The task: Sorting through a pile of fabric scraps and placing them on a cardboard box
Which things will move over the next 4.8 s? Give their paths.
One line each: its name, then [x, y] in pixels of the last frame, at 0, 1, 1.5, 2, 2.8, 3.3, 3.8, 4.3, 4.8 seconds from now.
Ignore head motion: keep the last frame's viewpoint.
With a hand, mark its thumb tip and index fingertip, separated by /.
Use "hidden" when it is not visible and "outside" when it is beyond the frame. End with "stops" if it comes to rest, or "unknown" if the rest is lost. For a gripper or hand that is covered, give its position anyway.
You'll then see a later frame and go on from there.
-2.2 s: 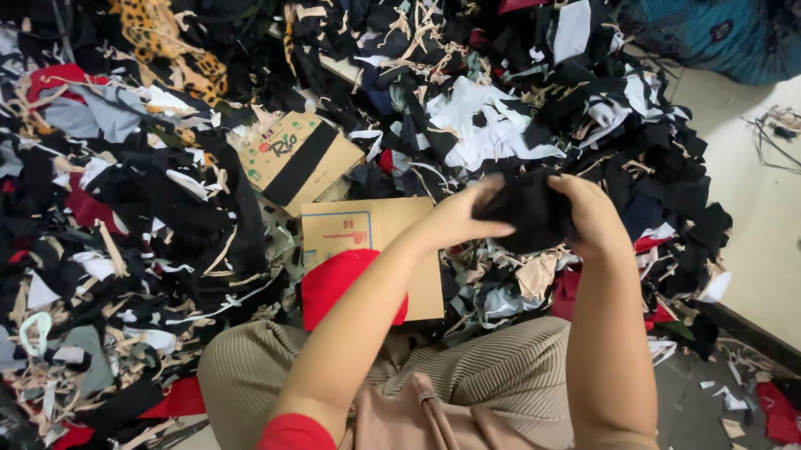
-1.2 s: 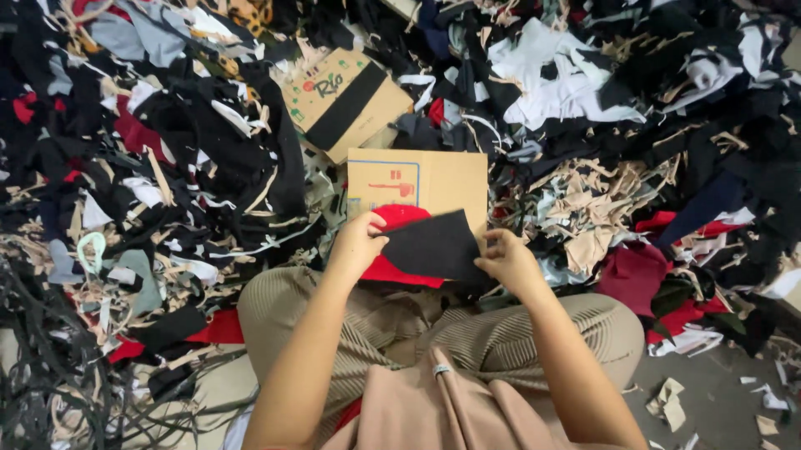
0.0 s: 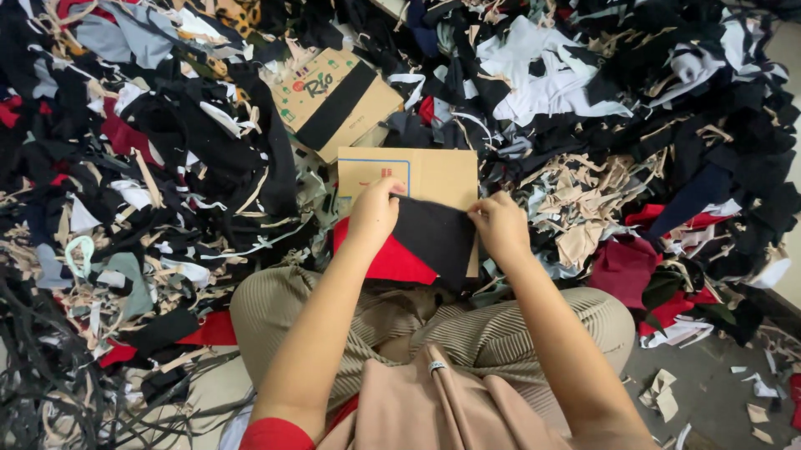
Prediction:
black fabric piece: [437, 238] [460, 228] [465, 257] [449, 239] [443, 236] [446, 237] [455, 237] [442, 243] [442, 243]
maroon fabric piece: [622, 269] [622, 269] [622, 269] [622, 269] [622, 269] [622, 269] [622, 269] [611, 264] [634, 217]
left hand: [396, 200]/[403, 189] [423, 252]/[426, 238] [452, 274]/[442, 219] [416, 257]/[415, 243] [401, 244]/[396, 236] [418, 253]/[418, 218] [435, 225]/[446, 200] [573, 233]/[574, 230] [639, 173]/[624, 210]
right hand: [472, 215]/[474, 212] [478, 205]/[481, 191] [472, 232]/[469, 220] [469, 190]/[473, 185] [467, 209]/[488, 190] [462, 225]/[488, 188] [477, 211]/[470, 199] [614, 252]/[618, 235] [607, 241]/[606, 223]

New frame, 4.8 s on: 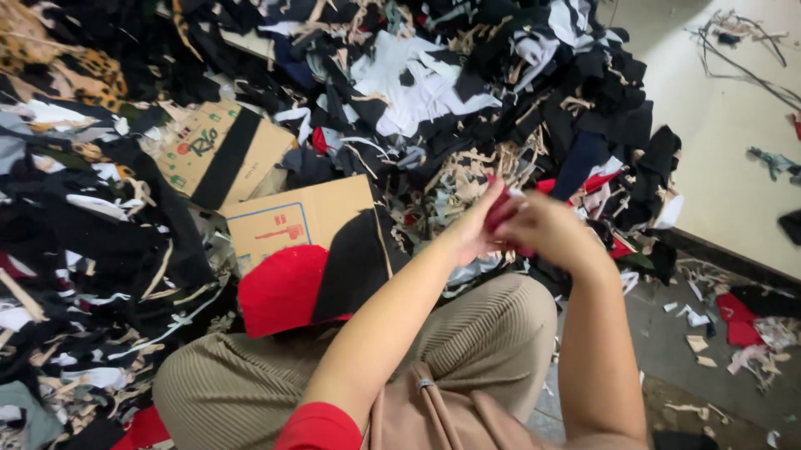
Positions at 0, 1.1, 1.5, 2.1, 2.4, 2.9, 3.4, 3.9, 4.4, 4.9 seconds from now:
maroon fabric piece: [504, 215] [395, 227] [340, 223] [304, 232] [297, 199] [311, 235] [290, 233] [284, 234] [285, 234] [281, 219]
left hand: [505, 169]/[518, 199] [374, 246]/[377, 213] [296, 222]/[291, 213] [291, 224]/[301, 214] [318, 246]/[297, 200] [278, 253]/[271, 240] [256, 212]/[247, 208] [249, 207]/[243, 201] [248, 208]/[240, 202] [310, 230]/[303, 218]
right hand: [500, 237]/[497, 219] [414, 214]/[416, 190] [350, 205]/[355, 193] [326, 233]/[318, 162] [294, 192]/[296, 178] [343, 197]/[346, 191] [342, 221]/[345, 217] [334, 233]/[342, 229] [335, 231]/[344, 226] [356, 236]/[352, 231]

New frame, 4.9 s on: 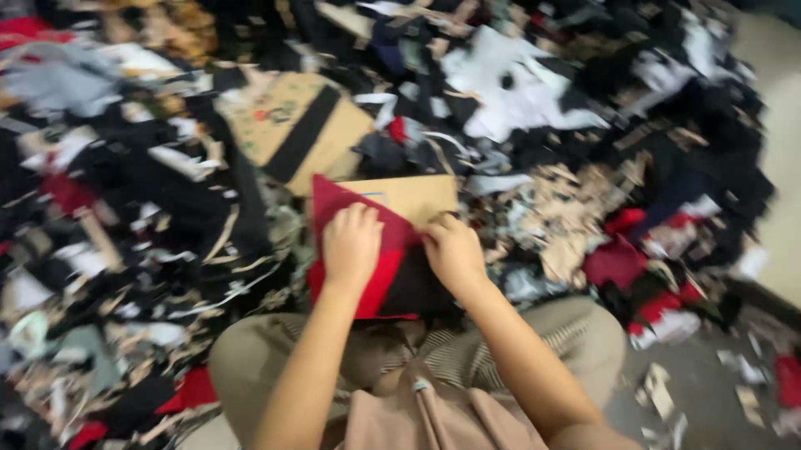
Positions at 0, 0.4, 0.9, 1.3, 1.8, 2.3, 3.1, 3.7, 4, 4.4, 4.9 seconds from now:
maroon fabric piece: [350, 210] [320, 216] stops
maroon fabric piece: [615, 262] [615, 262] [592, 239] [508, 224] [394, 255] [378, 226] [377, 219] stops
left hand: [379, 226]/[375, 213] [536, 229]/[539, 218] [605, 241]/[577, 231] [486, 210]/[483, 207] [364, 235]/[354, 226] [347, 201]/[342, 199] [331, 190]/[335, 184] [320, 202]/[317, 182] [374, 232]/[347, 199] [405, 218]/[397, 189] [566, 250]/[569, 242]
right hand: [423, 239]/[420, 233] [571, 232]/[567, 216] [624, 214]/[624, 211] [551, 225]/[557, 201] [433, 237]/[437, 221] [422, 204]/[432, 196] [430, 185]/[436, 178] [438, 187]/[436, 168] [394, 223]/[420, 186] [423, 221]/[435, 182] [642, 223]/[660, 222]

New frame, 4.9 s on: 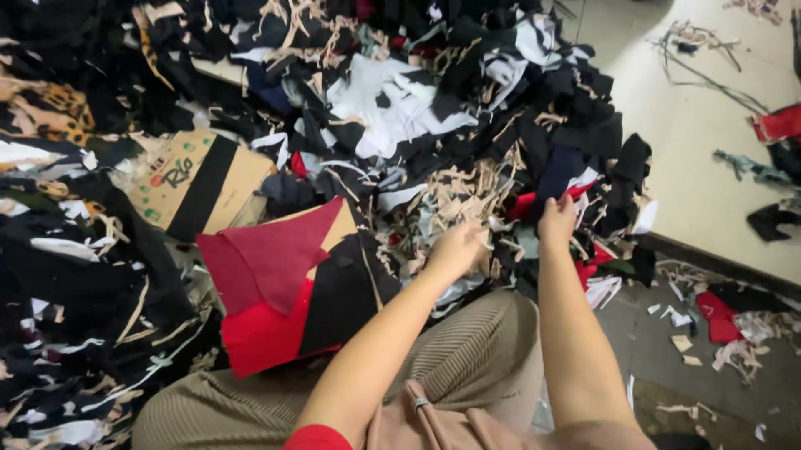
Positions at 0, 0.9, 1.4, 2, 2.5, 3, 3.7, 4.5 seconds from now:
navy fabric strip: [557, 177] [445, 248] [370, 314] [194, 382] [161, 371] [274, 298] [293, 267] [236, 303]
left hand: [480, 238]/[482, 230] [481, 202]/[481, 206] [416, 302]/[416, 312] [312, 294]/[323, 250] [305, 304]/[304, 239] [323, 298]/[323, 286] [308, 285]/[311, 289] [312, 271]/[281, 247]
right hand: [550, 197]/[567, 192] [456, 278]/[453, 262] [415, 254]/[390, 246] [304, 264]/[294, 245] [285, 273]/[264, 243] [332, 226]/[328, 209] [352, 204]/[354, 190] [309, 250]/[325, 214]

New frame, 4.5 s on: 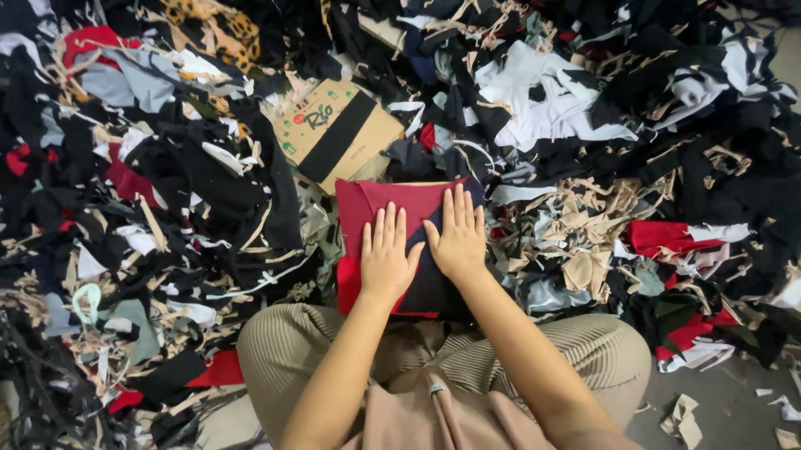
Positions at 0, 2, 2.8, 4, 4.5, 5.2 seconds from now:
bunch of beige fabric trimmings: [586, 225] [638, 25] [402, 215] [436, 204] [434, 207] [450, 208]
left hand: [423, 243]/[403, 211] [404, 202]/[414, 192] [377, 206]/[375, 193] [412, 220]/[413, 201] [421, 242]/[421, 227] [434, 223]/[430, 195]
right hand: [425, 222]/[448, 193] [791, 67]/[799, 41] [416, 224]/[396, 188] [447, 210]/[448, 186] [448, 206]/[447, 177] [470, 205]/[477, 182]

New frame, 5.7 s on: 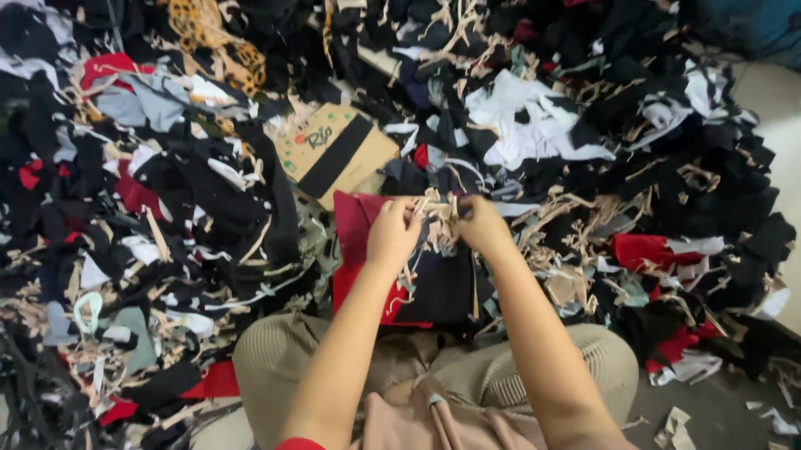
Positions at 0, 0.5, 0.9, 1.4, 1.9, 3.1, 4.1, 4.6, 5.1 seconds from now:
bunch of beige fabric trimmings: [434, 222] [431, 220] [428, 216] [426, 207] [428, 223] stops
small clump of beige and grey trimmings: hidden hidden hidden [523, 235] [540, 223] [626, 191] [533, 205] [522, 211] [536, 216]
left hand: [419, 219]/[412, 207] [420, 231]/[429, 227] [419, 231]/[427, 226] [426, 244]/[427, 217] [463, 239]/[462, 216] [621, 218]/[610, 155] [527, 190]/[536, 182] [516, 205]/[524, 197] [534, 215]/[542, 203]
right hand: [458, 220]/[460, 203] [395, 286]/[414, 262] [437, 244]/[439, 233] [441, 241]/[433, 219] [516, 243]/[511, 230] [625, 204]/[628, 186] [528, 227]/[530, 216] [537, 219]/[530, 211] [591, 209]/[585, 195]

